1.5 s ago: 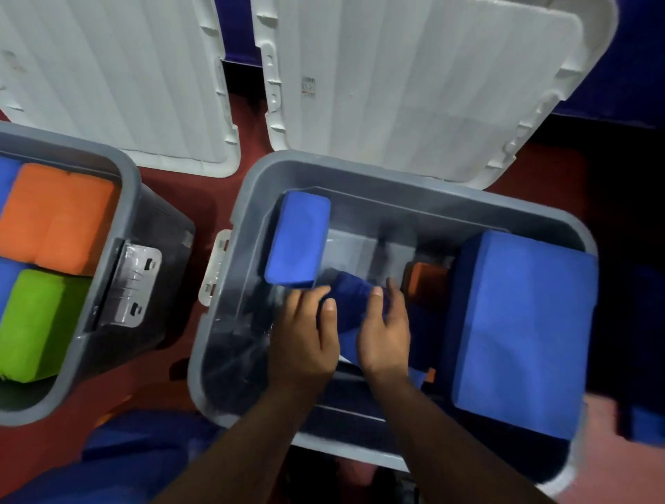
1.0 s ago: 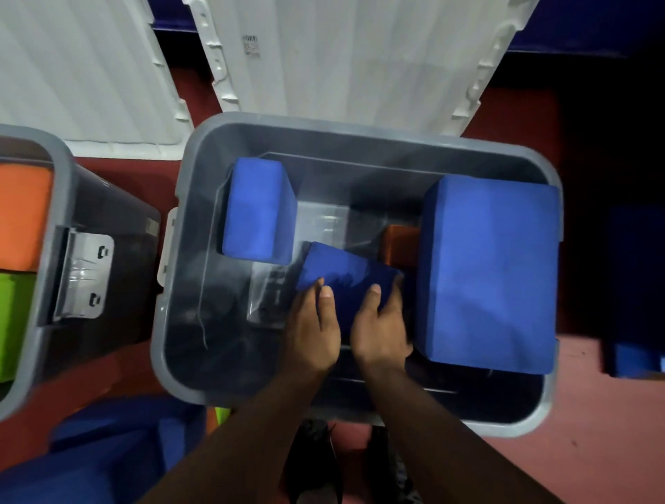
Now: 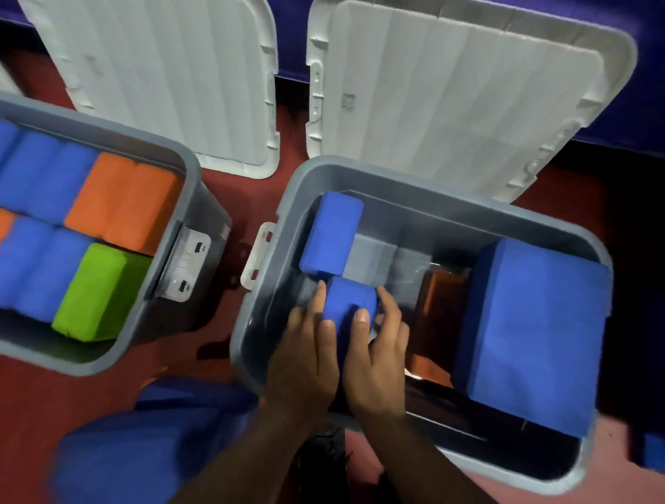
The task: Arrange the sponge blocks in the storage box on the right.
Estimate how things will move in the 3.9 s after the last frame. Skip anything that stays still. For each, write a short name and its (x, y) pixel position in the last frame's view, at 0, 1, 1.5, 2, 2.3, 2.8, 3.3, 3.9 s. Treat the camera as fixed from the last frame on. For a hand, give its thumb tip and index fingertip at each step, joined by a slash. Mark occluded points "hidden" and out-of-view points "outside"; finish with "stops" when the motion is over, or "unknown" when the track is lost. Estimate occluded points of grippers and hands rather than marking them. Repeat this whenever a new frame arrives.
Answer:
blue sponge block: (347, 312) (312, 303) (320, 308) (325, 312) (324, 315) (320, 320) (321, 315) (294, 326)
blue sponge block: (538, 335) (538, 335) (538, 335) (538, 335) (538, 335) (538, 335) (367, 276) (372, 282)
blue sponge block: hidden hidden hidden hidden hidden hidden (425, 303) (407, 293)
left hand: (324, 321)/(321, 283) (292, 298)/(282, 272) (309, 274)/(303, 246) (319, 286)/(306, 255) (319, 291)/(306, 259) (309, 293)/(296, 264) (320, 288)/(308, 259) (402, 316)/(384, 299)
right hand: (364, 314)/(378, 285) (321, 301)/(332, 281) (347, 272)/(354, 257) (350, 280)/(336, 290) (358, 281)/(349, 283) (343, 284)/(350, 278) (373, 297)/(374, 288) (433, 319)/(423, 316)

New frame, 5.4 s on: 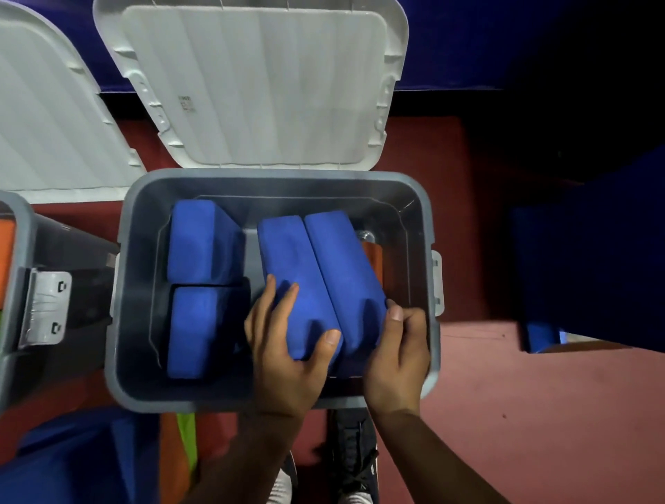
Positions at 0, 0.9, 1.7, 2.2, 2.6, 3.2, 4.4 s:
blue sponge block: (297, 286) (316, 282) (252, 245) (248, 243) (238, 223) (242, 235) (218, 254)
blue sponge block: (348, 281) (381, 286) (381, 286) (381, 286) (381, 286) (381, 286) (311, 295)
left hand: (328, 323)/(296, 285) (302, 309)/(288, 289) (222, 258)/(223, 237) (233, 240)/(223, 222) (229, 239)/(219, 215) (235, 242)/(218, 217) (286, 288)/(295, 269)
right hand: (400, 310)/(384, 323) (337, 310)/(334, 298) (272, 251)/(279, 240) (271, 230)/(261, 231) (256, 221)/(265, 212) (278, 235)/(285, 222) (332, 299)/(333, 263)

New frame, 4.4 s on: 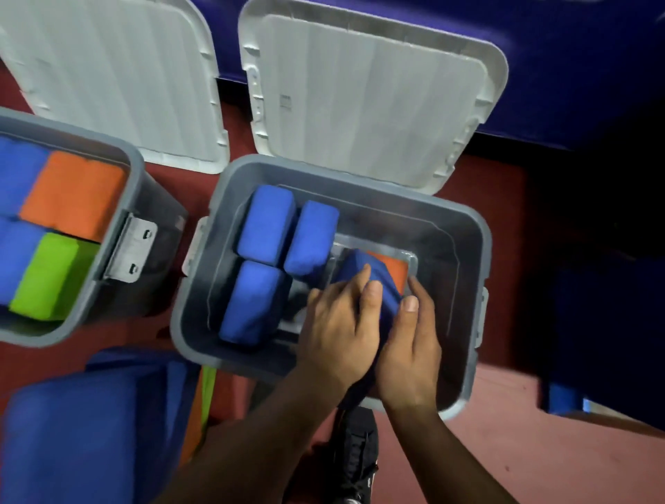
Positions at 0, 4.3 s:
blue sponge block: (369, 296) (298, 315)
left hand: (373, 281)/(367, 269) (309, 265)/(300, 241)
right hand: (413, 301)/(407, 271) (349, 270)/(363, 257)

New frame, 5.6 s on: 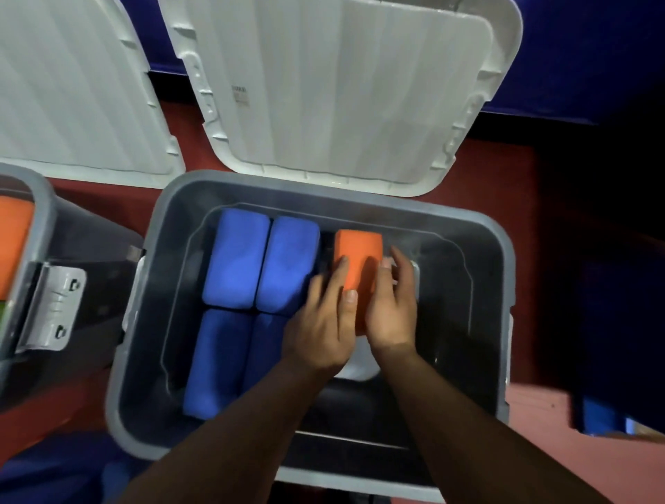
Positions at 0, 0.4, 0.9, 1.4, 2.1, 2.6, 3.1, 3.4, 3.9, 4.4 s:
orange sponge block: (357, 265) (336, 265) (333, 263) (333, 261) (330, 261) (337, 274) stops
blue sponge block: outside outside outside outside outside outside outside outside (300, 430) (358, 430)
left hand: (352, 288)/(347, 254) (321, 289)/(317, 257) (319, 290)/(311, 256) (317, 293)/(311, 257) (316, 293)/(311, 255) (191, 370)/(178, 322) outside outside outside/(160, 457) (294, 476)/(317, 405)
right hand: (388, 259)/(389, 246) (354, 255)/(364, 240) (351, 253)/(360, 234) (353, 255)/(363, 236) (345, 262)/(360, 238) (229, 327)/(243, 285) outside outside outside (455, 503)/(405, 457)

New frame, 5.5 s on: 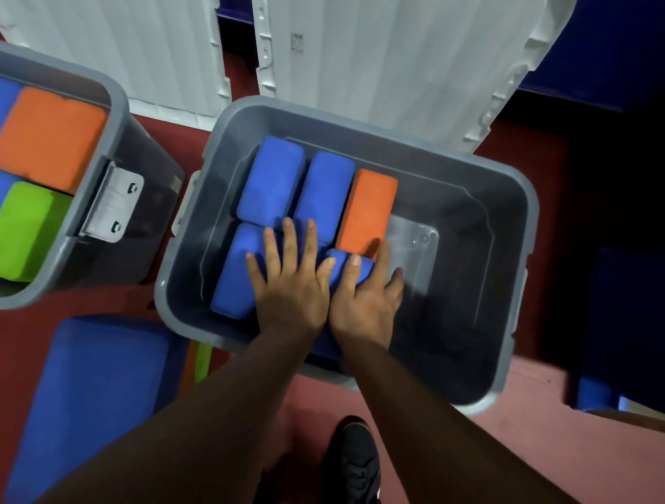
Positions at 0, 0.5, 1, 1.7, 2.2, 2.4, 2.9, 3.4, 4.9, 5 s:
blue sponge block: (93, 400) (93, 400) (93, 400) (83, 396) (270, 292) (441, 305) (449, 233) (412, 214) (410, 221) (410, 221)
orange sponge block: hidden hidden hidden hidden (117, 355) (117, 355) (117, 355) (117, 355) (117, 355) (132, 375)
left hand: (329, 254)/(308, 227) (329, 263)/(313, 234) (257, 290)/(248, 250) (35, 435)/(13, 384) (271, 324)/(254, 222) (487, 268)/(414, 244) (454, 208)/(427, 182) (407, 203)/(392, 173) unknown
right hand: (354, 255)/(386, 239) (352, 261)/(382, 249) (315, 266)/(350, 255) (77, 437)/(148, 378) (360, 313)/(377, 268) (525, 301)/(516, 264) (481, 212)/(495, 199) (433, 191)/(435, 194) (99, 429)/(153, 380) (106, 431)/(165, 386)

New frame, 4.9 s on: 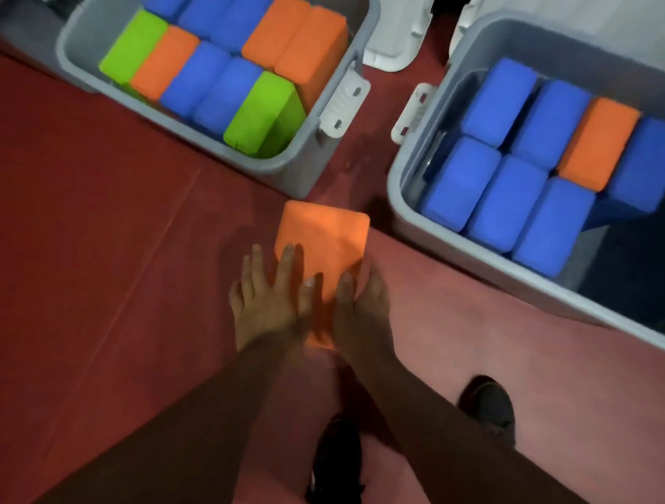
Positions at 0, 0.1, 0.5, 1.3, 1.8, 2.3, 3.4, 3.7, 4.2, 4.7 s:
orange sponge block: (320, 265) (318, 265) (320, 252) outside outside (593, 240) (600, 248) stops
orange sponge block: hidden hidden hidden (314, 270) (314, 270) (314, 270) (314, 270) (314, 270) (314, 266) (331, 256)
right hand: (341, 280)/(360, 264) (337, 288)/(356, 277) (337, 301)/(362, 272) outside outside (647, 207)/outside (474, 237)/(493, 221) (358, 276)/(379, 260) (336, 293)/(347, 283) (363, 314)/(386, 276)

